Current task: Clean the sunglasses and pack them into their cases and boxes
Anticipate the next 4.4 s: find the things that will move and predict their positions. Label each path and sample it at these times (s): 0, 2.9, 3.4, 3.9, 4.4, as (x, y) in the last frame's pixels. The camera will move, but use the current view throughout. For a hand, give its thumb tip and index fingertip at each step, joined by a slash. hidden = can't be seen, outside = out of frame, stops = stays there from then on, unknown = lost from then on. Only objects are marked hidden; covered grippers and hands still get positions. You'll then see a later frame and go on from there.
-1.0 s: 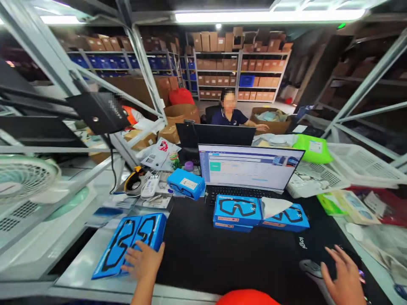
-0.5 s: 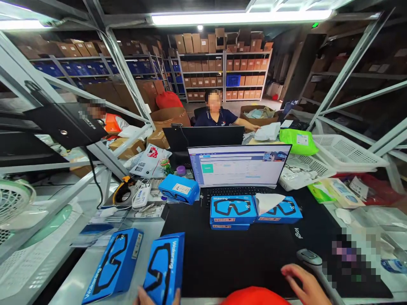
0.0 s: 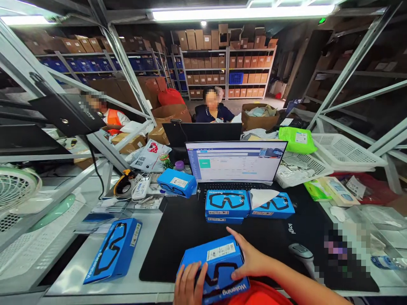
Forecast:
blue sunglasses box: (215, 268) hidden outside (173, 291) (174, 266)
black zippered glasses case: hidden hidden hidden (223, 269) (257, 268)

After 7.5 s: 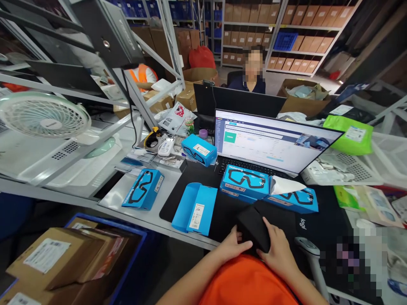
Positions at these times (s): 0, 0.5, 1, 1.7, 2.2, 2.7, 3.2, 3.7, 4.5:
black zippered glasses case: (253, 227) (251, 219) (263, 236) (274, 231) (243, 211) (249, 220) (254, 224) (249, 223) (247, 225)
gray drawstring pouch: hidden hidden hidden hidden (237, 206) (242, 215) (244, 222) (242, 219) (250, 233)
left hand: (252, 244)/(244, 226) (241, 233)/(226, 203) (238, 252)/(243, 215) (254, 232)/(248, 209) (227, 202)/(230, 196) (235, 235)/(232, 214) (241, 239)/(240, 219) (237, 235)/(237, 217) (238, 235)/(239, 218)
right hand: (261, 247)/(263, 217) (264, 248)/(253, 237) (269, 225)/(263, 223) (261, 261)/(266, 269) unknown

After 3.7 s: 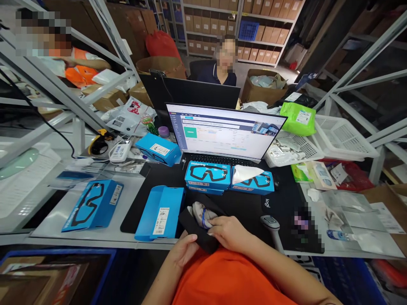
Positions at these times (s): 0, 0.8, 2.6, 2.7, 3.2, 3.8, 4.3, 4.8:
gray drawstring pouch: (203, 216) (214, 227) hidden (205, 221) (242, 215) (237, 226) stops
pale yellow spare lens: hidden (221, 213) (238, 202) stops
left hand: (197, 234)/(201, 215) (201, 233)/(205, 215) (205, 241)/(205, 222) (203, 241)/(204, 222) (202, 238)/(204, 223) (206, 234)/(205, 221) stops
right hand: (212, 234)/(207, 235) (240, 211)/(236, 214) unknown

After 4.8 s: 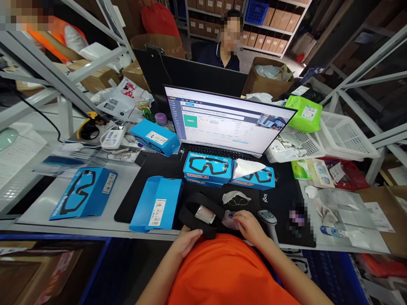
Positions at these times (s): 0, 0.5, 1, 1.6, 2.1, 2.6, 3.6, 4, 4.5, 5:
black zippered glasses case: (201, 215) (201, 215) (200, 215) (190, 218) (192, 216) (198, 210) (217, 198) stops
gray drawstring pouch: (231, 220) (235, 220) (235, 220) (236, 221) (240, 220) (243, 219) (247, 224) (232, 221) (220, 210) (226, 211)
left hand: (203, 230)/(200, 214) (203, 231)/(200, 215) (202, 231)/(200, 215) (201, 231)/(199, 214) (201, 230)/(200, 213) (201, 223)/(200, 210) (210, 232)/(206, 215) (226, 229)/(227, 209) (219, 217)/(198, 196) (215, 222)/(221, 209)
right hand: (239, 221)/(232, 220) (243, 207)/(237, 204) (243, 210)/(239, 204) (251, 210)/(248, 209) (218, 217)/(215, 213) unknown

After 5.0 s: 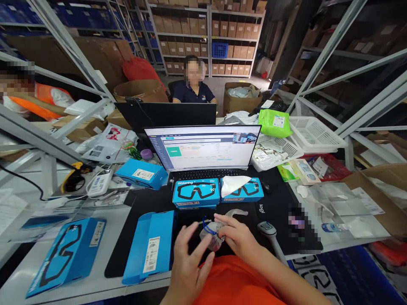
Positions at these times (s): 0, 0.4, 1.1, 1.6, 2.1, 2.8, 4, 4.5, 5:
gray drawstring pouch: (212, 236) (216, 251) (217, 250) (208, 254) (214, 246) (215, 249) (225, 244) (222, 248) (215, 249)
mirrored sunglasses: hidden hidden hidden hidden hidden hidden hidden (249, 245) (249, 221)
left hand: (207, 249)/(210, 235) (215, 262)/(219, 251) (212, 263)/(220, 254) (204, 274)/(195, 264) (221, 255)/(214, 227) (219, 258)/(212, 239) (196, 248)/(200, 238) (202, 248)/(202, 252) (202, 259)/(199, 244)
right hand: (226, 235)/(216, 240) (224, 251)/(215, 255) (224, 258)/(221, 259) (226, 258)/(222, 265) (233, 265)/(228, 268) (228, 253)/(224, 255) (243, 246)/(239, 249) (251, 247)/(249, 250) (266, 225)/(261, 225)

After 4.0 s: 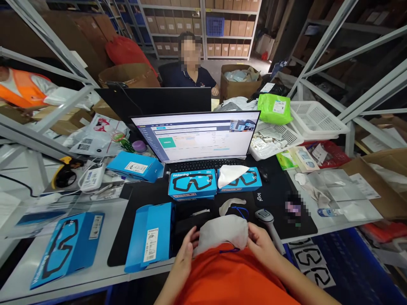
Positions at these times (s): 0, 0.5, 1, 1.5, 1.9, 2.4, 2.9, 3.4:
gray drawstring pouch: (222, 234) (219, 238) (213, 237) (218, 236) (218, 236) (218, 236) hidden hidden
mirrored sunglasses: hidden (246, 235) (246, 211) (220, 214) (218, 213) (223, 209) (207, 237) (197, 232)
left hand: (192, 240)/(197, 228) (200, 239)/(200, 241) (200, 247)/(197, 234) (205, 225)/(209, 219) (200, 226)/(208, 232) (209, 248)/(192, 215) (203, 255)/(191, 261) (191, 249)/(189, 251)
right hand: (239, 236)/(236, 239) (248, 237)/(246, 239) (263, 215)/(259, 214) (237, 218)/(235, 224) (238, 214)/(235, 219) (236, 221)/(236, 226) (222, 245)/(221, 246) (235, 224)/(235, 230)

